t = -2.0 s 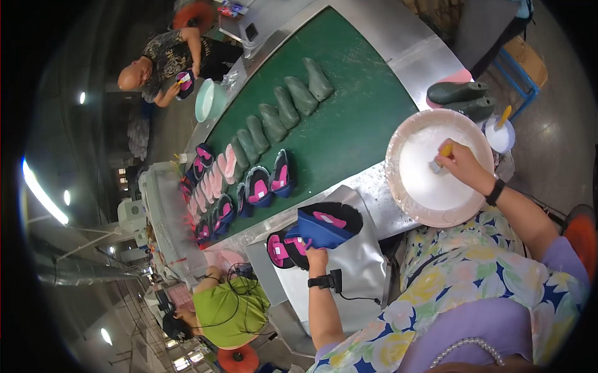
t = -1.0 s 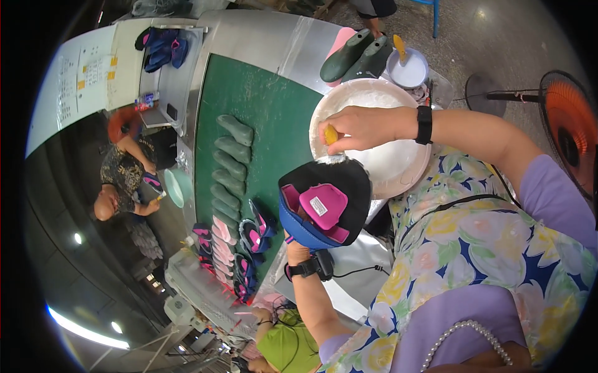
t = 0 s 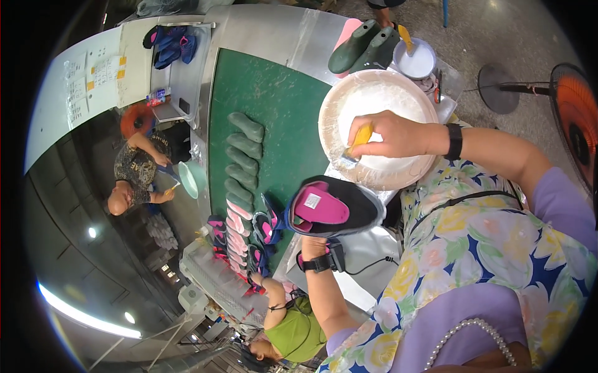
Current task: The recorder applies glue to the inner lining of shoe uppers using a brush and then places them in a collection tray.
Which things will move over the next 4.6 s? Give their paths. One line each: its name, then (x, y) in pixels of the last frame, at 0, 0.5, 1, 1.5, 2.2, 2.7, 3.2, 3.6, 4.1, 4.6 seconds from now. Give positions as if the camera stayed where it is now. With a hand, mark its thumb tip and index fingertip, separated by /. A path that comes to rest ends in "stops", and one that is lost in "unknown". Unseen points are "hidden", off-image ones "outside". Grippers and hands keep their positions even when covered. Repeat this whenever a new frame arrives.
yellow-handled glue brush: (358, 145) (346, 176) (362, 156) (345, 166) (362, 152) (364, 145) (379, 131) (377, 145) (378, 127) (365, 132)
blue shoe upper with pink lining: (334, 207) (353, 209) (349, 222) (335, 223) (274, 213) (262, 201) (272, 204) stops
blue shoe upper with pink lining: (317, 254) (317, 254) (317, 254) (317, 254) (317, 254) (317, 254) (326, 248) (340, 229) (354, 220) hidden
left hand: (312, 203)/(314, 191) (347, 197)/(345, 183) (321, 209)/(321, 193) (310, 212)/(311, 193) (297, 213)/(289, 209) (287, 194)/(278, 192) (328, 257)/(326, 263) (348, 247)/(344, 246) (346, 214)/(341, 223) unknown
right hand: (355, 152)/(355, 140) (347, 191)/(344, 180) (361, 167)/(364, 158) (352, 175)/(350, 166) (362, 151)/(363, 145) (363, 143)/(362, 137) (375, 126)/(375, 121) (376, 145)/(378, 139) (376, 132)/(380, 126) (374, 142)/(371, 136)

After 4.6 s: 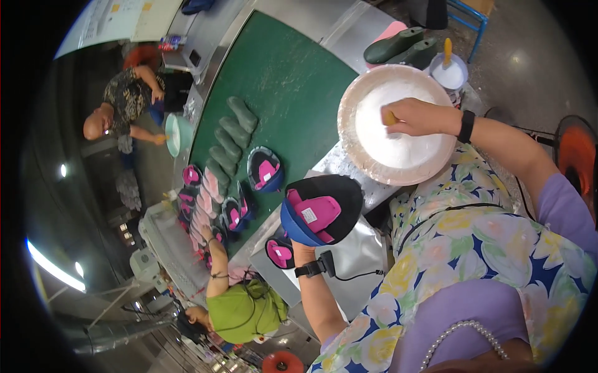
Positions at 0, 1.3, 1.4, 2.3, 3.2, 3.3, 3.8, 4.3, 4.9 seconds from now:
yellow-handled glue brush: (389, 118) (395, 112) (394, 104) (368, 151) (389, 115) (381, 112) (387, 109) (417, 121) (414, 122)
blue shoe upper with pink lining: hidden (323, 157) (326, 155) (360, 187) (348, 188) (354, 185) (347, 171) (293, 159) (276, 155)
right hand: (394, 130)/(393, 124) (393, 122)/(398, 114) (390, 114)/(397, 107) (369, 163)/(364, 148) (391, 126)/(391, 118) (380, 123)/(379, 116) (385, 121)/(387, 114) (416, 117)/(417, 113) (412, 115)/(413, 112)

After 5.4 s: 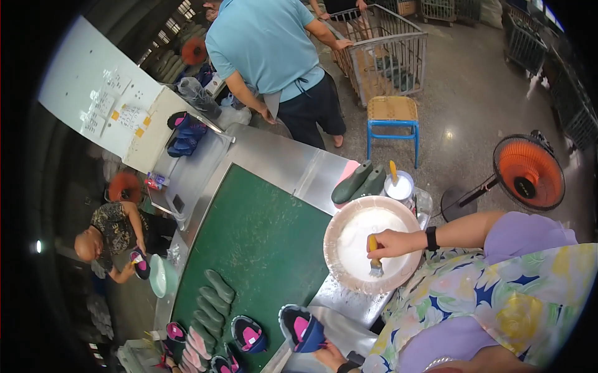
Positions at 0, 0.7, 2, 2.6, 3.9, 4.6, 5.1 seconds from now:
yellow-handled glue brush: (374, 254) (390, 235) (389, 229) (395, 232) (385, 244) stops
blue shoe upper with pink lining: (302, 328) (314, 329) (314, 329) (314, 329) (320, 325) (315, 336) (304, 347)
right hand: (371, 257)/(373, 253) (388, 239)/(388, 236) (388, 224)/(389, 223) (390, 223)/(392, 227) (381, 239)/(383, 236) (381, 238)/(383, 237) (382, 243)/(383, 243)

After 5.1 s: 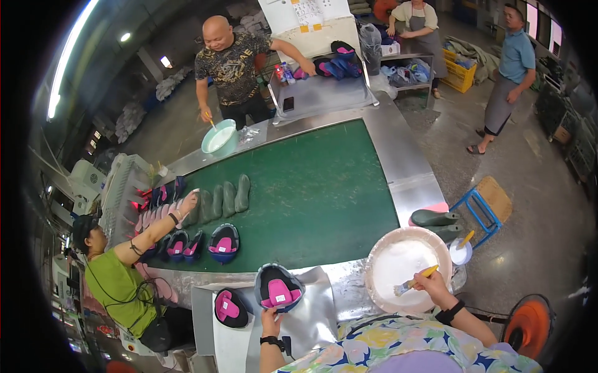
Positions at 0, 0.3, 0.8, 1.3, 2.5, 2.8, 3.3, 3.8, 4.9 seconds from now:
yellow-handled glue brush: (416, 280) (422, 278) (416, 273) (429, 279) (428, 280) (427, 283) (427, 272) (395, 271) (413, 255)
blue shoe upper with pink lining and white loop: hidden hidden hidden hidden (318, 170) (313, 183) (331, 238) (330, 233) (369, 259)
left hand: (273, 310)/(272, 307) (268, 291)/(250, 290) (314, 159)/(295, 143) (368, 85)/(364, 65) (317, 178)/(287, 169) (307, 195)/(292, 196) (319, 272)/(323, 259) (322, 233)/(326, 223) (358, 256)/(351, 239)
right hand: (417, 275)/(416, 276) (424, 271)/(424, 273) (418, 267)/(418, 269) (430, 274)/(429, 277) (429, 274)/(430, 276) (429, 278)/(429, 279) (427, 270)/(429, 268) (394, 274)/(396, 272) (410, 252)/(415, 255)

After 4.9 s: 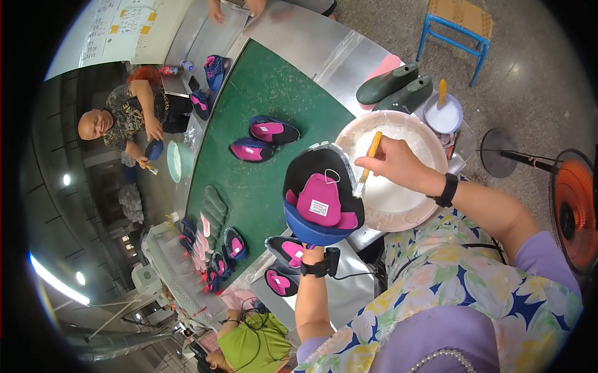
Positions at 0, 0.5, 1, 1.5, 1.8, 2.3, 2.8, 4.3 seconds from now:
yellow-handled glue brush: (368, 162) (369, 172) (338, 195) (360, 164) (375, 172) (376, 160) (382, 174) (364, 143)
blue shoe upper with pink lining and white loop: (322, 194) (319, 191) (361, 230) (350, 217) (341, 215) (278, 209) (212, 185) (212, 185)
blue shoe upper with pink lining: (274, 131) (274, 131) (274, 131) (274, 131) (274, 131) (274, 131) (278, 139) (335, 200)
left hand: (306, 202)/(290, 188) (309, 202)/(287, 190) (347, 202)/(348, 190) (321, 209)/(323, 195) (320, 209)/(320, 195) (278, 228)/(275, 221) (273, 150)/(274, 156) (312, 198)/(304, 181)
right hand: (360, 163)/(374, 157) (361, 177)/(372, 170) (345, 208)/(339, 198) (358, 176)/(361, 167) (371, 187)/(371, 177) (376, 161)/(380, 156) (380, 173)/(384, 169) (363, 153)/(366, 143)

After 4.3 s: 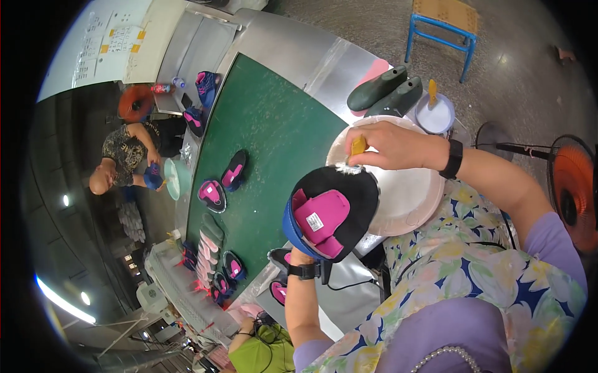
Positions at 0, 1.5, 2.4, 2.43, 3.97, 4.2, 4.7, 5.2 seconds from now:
yellow-handled glue brush: (355, 153) (359, 171) (378, 165) (378, 163) (380, 177) (366, 158) (375, 168) (373, 187)
blue shoe upper with pink lining: (330, 213) (363, 211) (245, 185) (237, 181) (215, 176) stops
blue shoe upper with pink lining: (235, 171) (235, 171) (235, 171) (235, 171) (289, 204) (321, 215) (327, 201) (317, 201)
left hand: (309, 211)/(299, 194) (354, 208)/(345, 190) (265, 193)/(261, 187) (255, 188)/(251, 183) (272, 206)/(278, 197) (288, 208)/(300, 197) (316, 204)/(309, 193) (312, 206)/(286, 199)
right hand: (355, 163)/(357, 152) (360, 186)/(359, 175) (378, 162)/(380, 158) (380, 161)/(381, 157) (383, 186)/(382, 181) (365, 170)/(367, 161) (368, 169)/(380, 163) (365, 189)/(374, 184)

